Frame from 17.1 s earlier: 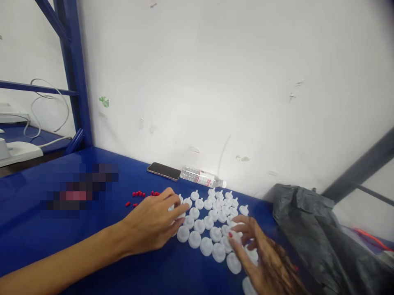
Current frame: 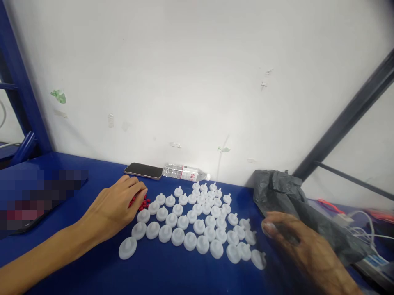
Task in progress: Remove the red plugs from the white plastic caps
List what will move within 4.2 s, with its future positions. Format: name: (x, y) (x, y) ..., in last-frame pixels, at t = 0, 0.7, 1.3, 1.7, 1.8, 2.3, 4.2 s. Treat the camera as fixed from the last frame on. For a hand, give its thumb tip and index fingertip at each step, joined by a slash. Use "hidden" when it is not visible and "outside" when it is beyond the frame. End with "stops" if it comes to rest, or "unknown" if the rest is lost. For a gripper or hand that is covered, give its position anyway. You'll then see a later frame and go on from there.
left hand: (143, 190)/(142, 197) (141, 196)/(139, 204) (139, 186)/(138, 195) (130, 174)/(138, 180) (128, 173)/(137, 181) (125, 172)/(134, 182) (126, 174)/(134, 184)

